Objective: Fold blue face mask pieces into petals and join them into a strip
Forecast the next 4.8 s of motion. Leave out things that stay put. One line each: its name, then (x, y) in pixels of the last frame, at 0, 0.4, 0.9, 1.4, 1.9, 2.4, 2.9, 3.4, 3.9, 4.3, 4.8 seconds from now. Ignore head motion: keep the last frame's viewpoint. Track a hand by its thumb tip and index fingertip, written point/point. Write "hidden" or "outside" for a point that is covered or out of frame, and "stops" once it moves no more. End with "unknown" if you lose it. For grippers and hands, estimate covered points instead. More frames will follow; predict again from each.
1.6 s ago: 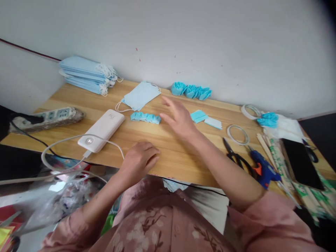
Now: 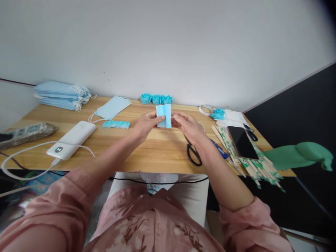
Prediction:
blue and white mask piece: (164, 116) (162, 115) (162, 111) (155, 116) (156, 117) stops
left hand: (168, 116)/(168, 117) (165, 116)/(161, 119) (149, 107)/(154, 116) (152, 116)/(156, 113) (154, 115)/(157, 113) (155, 112)/(158, 113) (156, 116)/(157, 112) (156, 117)/(156, 113) (152, 113)/(155, 111) (154, 115)/(156, 112) (155, 113)/(157, 110)
right hand: (173, 116)/(169, 117) (162, 115)/(162, 114) (168, 113)/(168, 114) (170, 117)/(164, 113) (163, 120)/(162, 119) (163, 119)/(165, 121) (165, 117)/(164, 110) (164, 119)/(166, 112) (163, 122)/(165, 115) (165, 119)/(165, 118) (165, 118)/(166, 120)

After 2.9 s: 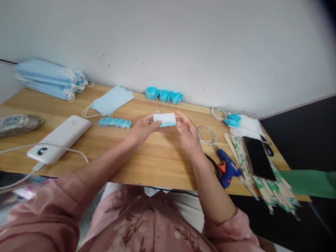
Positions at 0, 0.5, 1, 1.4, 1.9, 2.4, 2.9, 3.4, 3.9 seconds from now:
blue and white mask piece: (165, 120) (166, 122) (165, 118) (166, 119) (166, 120) (166, 122) (164, 122) (165, 121) (170, 135)
left hand: (165, 121)/(165, 114) (164, 121)/(164, 114) (160, 117)/(163, 113) (162, 119)/(164, 114) (164, 117)/(165, 112) (166, 126)/(164, 112) (161, 119)/(158, 107) (166, 122)/(162, 130) (170, 135)/(163, 140)
right hand: (176, 123)/(174, 112) (173, 125)/(176, 114) (172, 128)/(174, 119) (175, 124)/(174, 122) (175, 123)/(175, 125) (172, 124)/(176, 115) (167, 128)/(167, 117) (167, 127)/(169, 116) (174, 122)/(175, 125)

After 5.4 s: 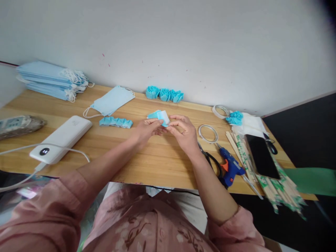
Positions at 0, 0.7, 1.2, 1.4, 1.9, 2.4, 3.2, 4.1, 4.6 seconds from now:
blue and white mask piece: (164, 118) (164, 118) (163, 118) (163, 118) (170, 122) (171, 126) (169, 127) (163, 127) (164, 128)
left hand: (167, 121)/(165, 126) (167, 122)/(167, 125) (169, 124)/(169, 125) (168, 124)/(168, 121) (166, 122)/(164, 113) (168, 126)/(162, 133) (167, 125)/(165, 131) stops
right hand: (168, 126)/(167, 128) (169, 125)/(170, 127) (169, 125)/(169, 126) (170, 125)/(172, 114) (167, 127)/(168, 114) (171, 123)/(171, 124) (170, 125)/(171, 125) (171, 127)/(166, 127) (171, 128)/(165, 128)

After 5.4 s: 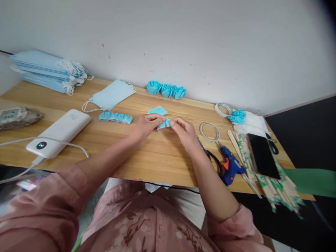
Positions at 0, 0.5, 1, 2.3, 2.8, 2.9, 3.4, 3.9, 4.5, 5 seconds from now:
blue and white mask piece: (165, 124) (169, 123) (169, 121) (168, 116) (169, 117) (169, 117) (170, 121) stops
left hand: (167, 118)/(164, 124) (170, 123)/(166, 127) (170, 120)/(165, 125) (170, 121)/(169, 126) (168, 122)/(167, 130) (167, 123)/(167, 130) (167, 124)/(166, 131) (167, 124)/(166, 130) stops
right hand: (170, 121)/(170, 129) (171, 122)/(174, 128) (173, 120)/(172, 127) (172, 122)/(173, 124) (172, 122)/(174, 123) (173, 121)/(174, 120) (173, 121)/(173, 124) (173, 122)/(174, 124) (173, 121)/(177, 111) (174, 119)/(175, 110)

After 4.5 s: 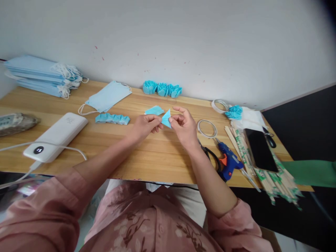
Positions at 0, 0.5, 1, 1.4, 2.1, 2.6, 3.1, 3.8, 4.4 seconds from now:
left hand: (164, 119)/(162, 126) (167, 121)/(162, 126) (168, 125)/(162, 130) (164, 118)/(158, 125) (163, 119)/(158, 125) (164, 120)/(159, 126) (162, 122)/(158, 127) (165, 122)/(159, 126) (165, 122)/(160, 124)
right hand: (170, 119)/(173, 109) (170, 118)/(171, 109) (178, 112)/(177, 117) (171, 122)/(164, 120) (166, 123)/(166, 124) (166, 122)/(169, 123) (165, 124)/(168, 126) (169, 119)/(170, 123) (167, 120)/(169, 124)

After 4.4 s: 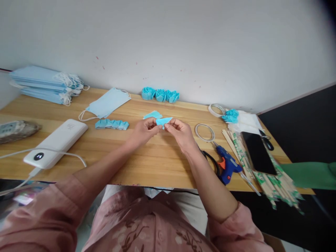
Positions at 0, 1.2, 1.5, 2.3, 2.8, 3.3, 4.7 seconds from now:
right hand: (165, 125)/(167, 128) (167, 126)/(163, 126) (166, 126)/(161, 126) (167, 126)/(164, 120) (170, 123)/(166, 117) (171, 121)/(167, 117) (165, 128)/(163, 118)

